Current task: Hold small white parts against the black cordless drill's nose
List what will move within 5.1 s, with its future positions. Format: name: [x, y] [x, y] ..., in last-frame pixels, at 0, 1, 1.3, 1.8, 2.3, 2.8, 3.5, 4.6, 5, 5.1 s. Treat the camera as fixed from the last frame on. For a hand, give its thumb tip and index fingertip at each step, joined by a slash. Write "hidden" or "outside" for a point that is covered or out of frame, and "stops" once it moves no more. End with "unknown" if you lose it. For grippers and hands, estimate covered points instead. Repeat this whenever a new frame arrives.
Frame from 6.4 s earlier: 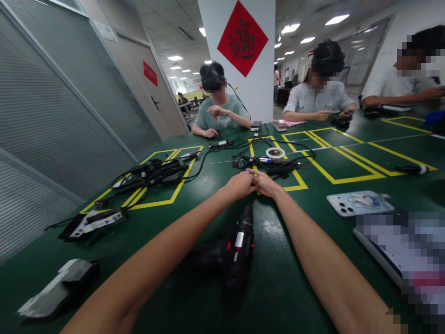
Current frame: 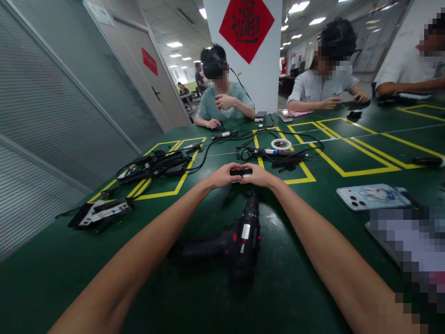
black cordless drill: [236, 244] [237, 244] [236, 245] [183, 205] [187, 204] [195, 209] [202, 209] stops
left hand: [243, 179]/[243, 167] [221, 256]/[232, 233] [224, 253]/[233, 229] [199, 214]/[208, 201] [203, 208]/[210, 199] [210, 217]/[218, 209] [216, 219]/[221, 215] [217, 215]/[220, 214] stops
right hand: [241, 182]/[239, 169] [243, 179]/[244, 165] [248, 166]/[248, 159] [243, 173]/[246, 163] [240, 174]/[241, 163] stops

